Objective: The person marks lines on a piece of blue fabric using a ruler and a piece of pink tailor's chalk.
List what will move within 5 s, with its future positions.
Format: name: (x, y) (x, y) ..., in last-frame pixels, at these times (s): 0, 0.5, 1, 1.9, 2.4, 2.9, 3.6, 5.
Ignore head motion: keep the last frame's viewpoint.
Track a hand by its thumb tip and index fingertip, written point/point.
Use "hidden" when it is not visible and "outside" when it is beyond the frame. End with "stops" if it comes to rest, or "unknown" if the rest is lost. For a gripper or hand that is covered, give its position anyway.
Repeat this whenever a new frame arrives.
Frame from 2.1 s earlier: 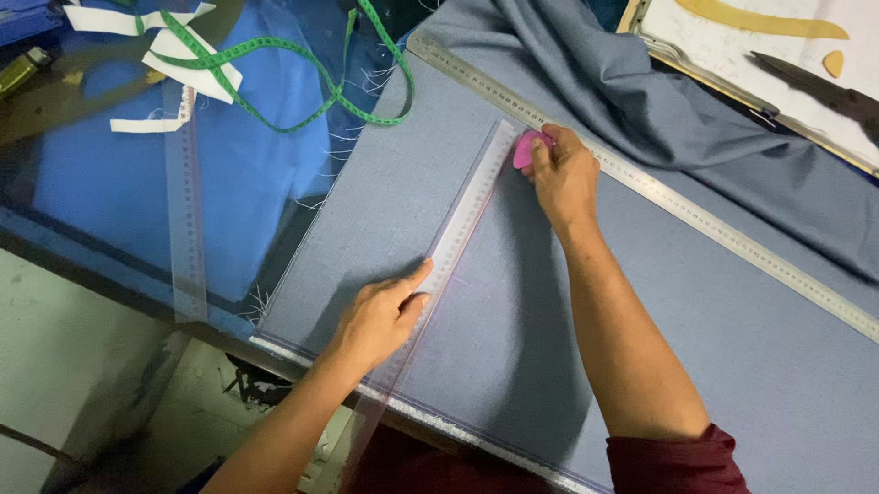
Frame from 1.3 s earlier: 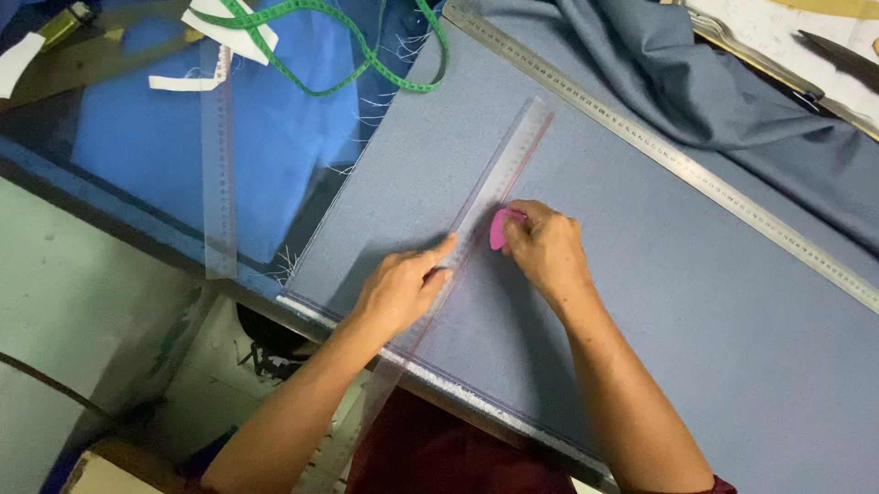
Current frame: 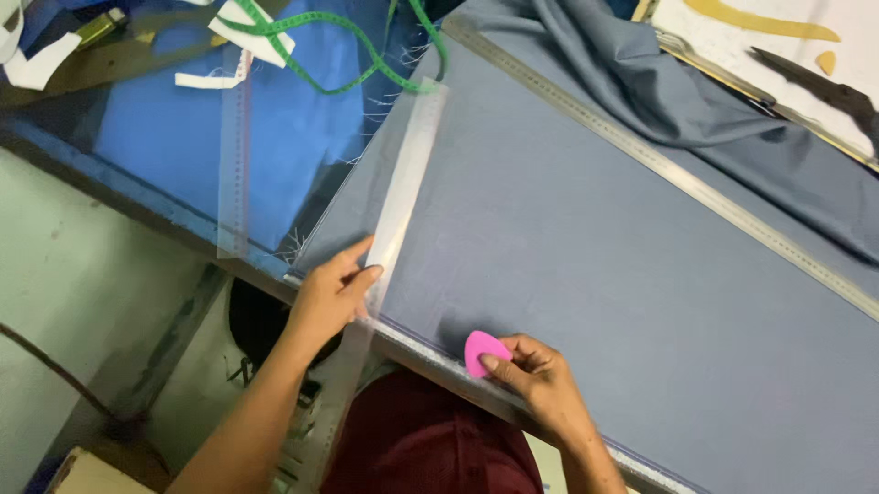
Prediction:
long clear plastic ruler: (374, 291) (454, 299) (526, 356) (521, 340) (382, 437) (373, 409) (372, 397) (374, 407)
pink tailor's chalk: (485, 354) (498, 364) (573, 334) (677, 332) (565, 330) (482, 298) (481, 292) (524, 177)
left hand: (376, 273)/(375, 237) (448, 303)/(452, 306) (494, 374)/(495, 360) (532, 376)/(502, 337) (424, 345)/(400, 320) (417, 338)/(406, 315) (415, 328)/(408, 305) (424, 323)/(412, 301)
right hand: (486, 358)/(484, 358) (502, 363)/(497, 367) (580, 333)/(570, 334) (673, 331)/(673, 333) (566, 338)/(560, 334) (485, 303)/(490, 295) (481, 302)/(483, 291) (523, 180)/(530, 179)

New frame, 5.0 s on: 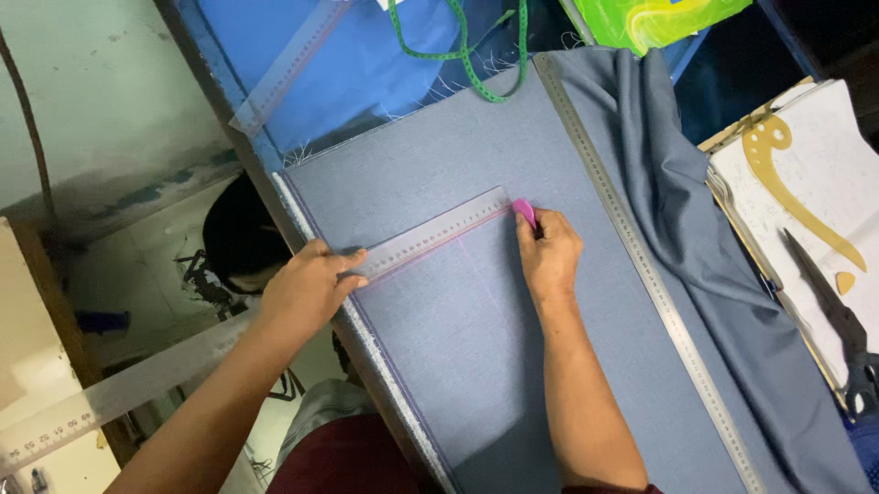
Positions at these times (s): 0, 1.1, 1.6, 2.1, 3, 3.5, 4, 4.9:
long clear plastic ruler: (268, 322) (254, 328) (258, 328) (257, 330) (265, 324) (264, 325) (255, 318) (381, 296)
pink tailor's chalk: (523, 213) (408, 284) (399, 284) (393, 293) (405, 278) (402, 277) (459, 315) (402, 274)
left hand: (359, 279)/(362, 256) (353, 284)/(357, 261) (355, 283)/(357, 262) (356, 285)/(358, 262) (355, 284)/(360, 261) (354, 283)/(361, 259) (350, 271)/(349, 241) (377, 267)/(360, 256)
right hand: (521, 215)/(527, 217) (406, 287)/(416, 297) (396, 285)/(405, 293) (388, 295)/(397, 295) (404, 284)/(413, 292) (401, 280)/(410, 289) (451, 318)/(471, 348) (402, 281)/(405, 264)

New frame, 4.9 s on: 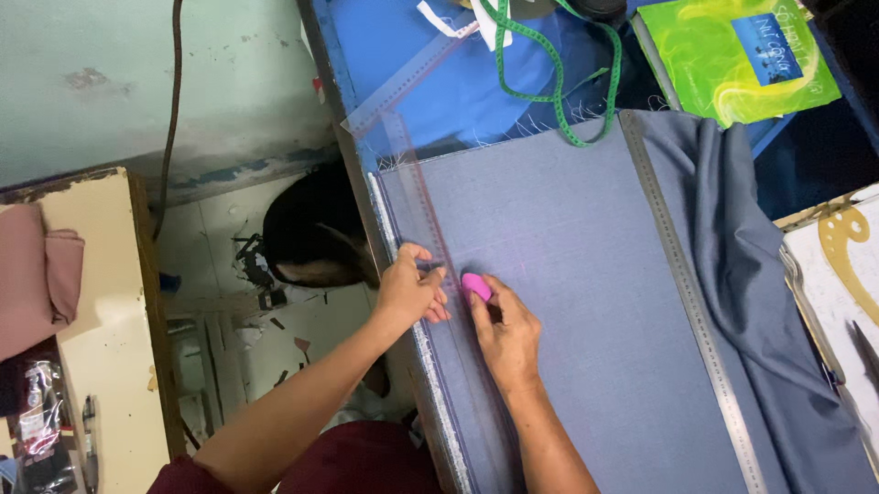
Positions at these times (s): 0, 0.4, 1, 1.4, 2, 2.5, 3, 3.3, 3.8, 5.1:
long clear plastic ruler: (450, 305) (450, 304) (519, 287) (578, 273) (576, 256) (579, 273) (433, 365) (392, 365) (402, 407) outside
pink tailor's chalk: (477, 287) (459, 252) (617, 332) (620, 275) (598, 232) (663, 377) outside outside outside outside
left hand: (453, 276)/(438, 264) (455, 277)/(439, 266) (511, 257)/(493, 245) (570, 233)/(552, 223) (571, 229)/(555, 220) (569, 229)/(554, 221) (428, 338)/(415, 323) (357, 298)/(363, 320) (389, 324)/(391, 293) outside
right hand: (476, 294)/(482, 278) (455, 258)/(458, 242) (612, 342)/(631, 325) (617, 282)/(630, 267) (593, 238)/(600, 222) (661, 384)/(660, 361) outside outside outside outside

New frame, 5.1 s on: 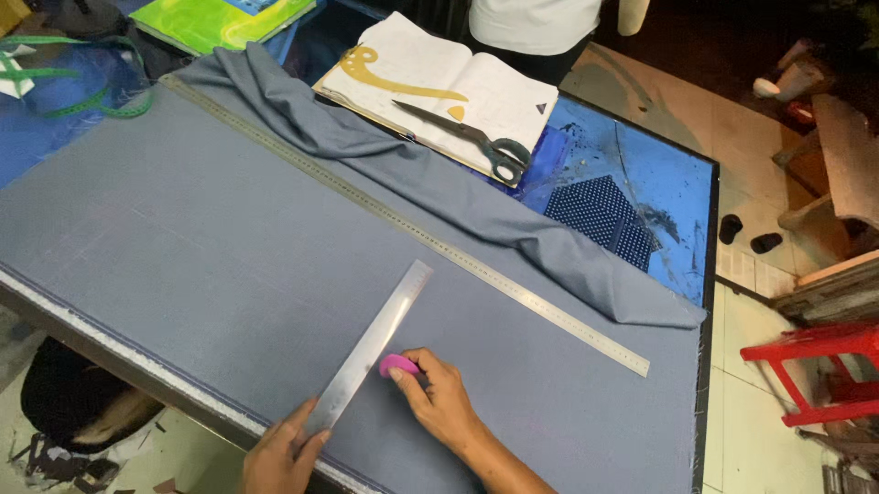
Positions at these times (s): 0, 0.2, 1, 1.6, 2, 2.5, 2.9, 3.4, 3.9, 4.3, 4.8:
long clear plastic ruler: (330, 405) (328, 412) (326, 409) (341, 384) stops
pink tailor's chalk: (398, 366) (398, 356) (387, 343) stops
left hand: (327, 435)/(312, 398) (323, 439)/(311, 410) (324, 446)/(301, 418) (360, 390)/(354, 361) stops
right hand: (394, 370)/(392, 368) (394, 360)/(395, 356) (384, 346)/(386, 342) stops

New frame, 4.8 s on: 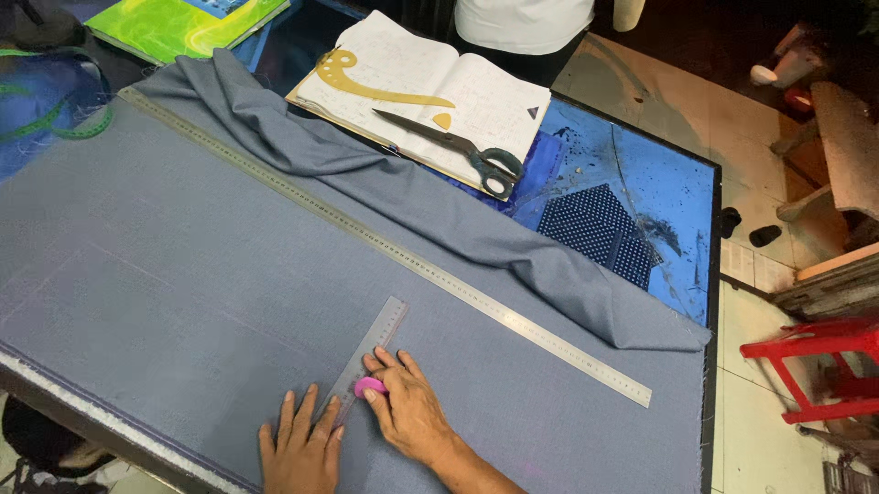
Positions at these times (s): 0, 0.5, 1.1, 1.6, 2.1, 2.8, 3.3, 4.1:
long clear plastic ruler: (319, 434) (320, 433) (319, 437) (314, 447) (281, 400) (283, 366) (314, 340) (357, 230)
pink tailor's chalk: (369, 387) (371, 388) (372, 387) (390, 377) (389, 373) (388, 358) (372, 371) (303, 306)
left hand: (342, 430)/(335, 399) (342, 430)/(337, 400) (321, 455)/(307, 429) (307, 471)/(299, 443) (282, 413)/(286, 377) (278, 377)/(275, 378) (263, 332)/(271, 326) (331, 230)/(342, 230)
right hand: (367, 392)/(366, 377) (367, 391)/(367, 381) (370, 389)/(371, 381) (391, 382)/(386, 365) (388, 377)/(384, 354) (382, 359)/(389, 346) (369, 365)/(377, 366) (308, 305)/(292, 307)

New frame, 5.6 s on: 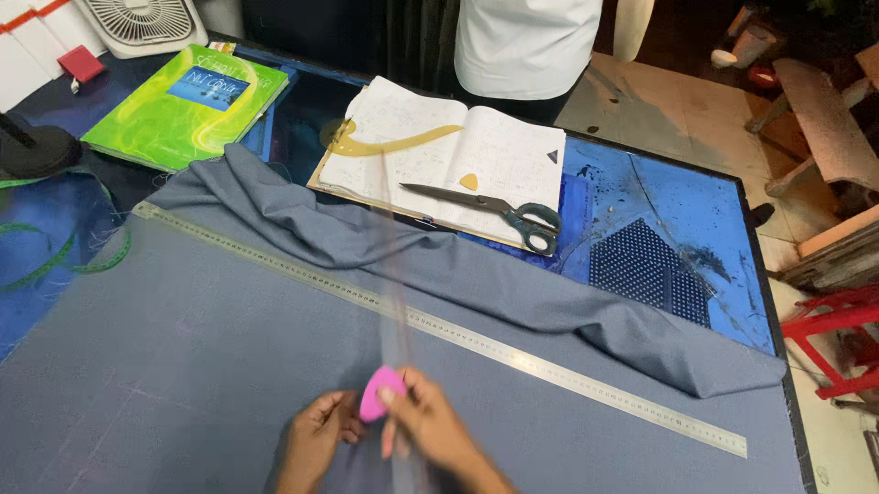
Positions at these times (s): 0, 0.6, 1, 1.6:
long clear plastic ruler: (396, 343) (349, 367) (347, 434) (369, 446)
pink tailor's chalk: (380, 392) outside (439, 431) (435, 433)
left hand: (349, 399)/(361, 393) (325, 430)/(331, 410) (324, 480)/(324, 486) (347, 483)/(338, 492)
right hand: (380, 393)/(379, 398) (366, 490)/(354, 477) (437, 433)/(434, 423) (434, 435)/(432, 420)

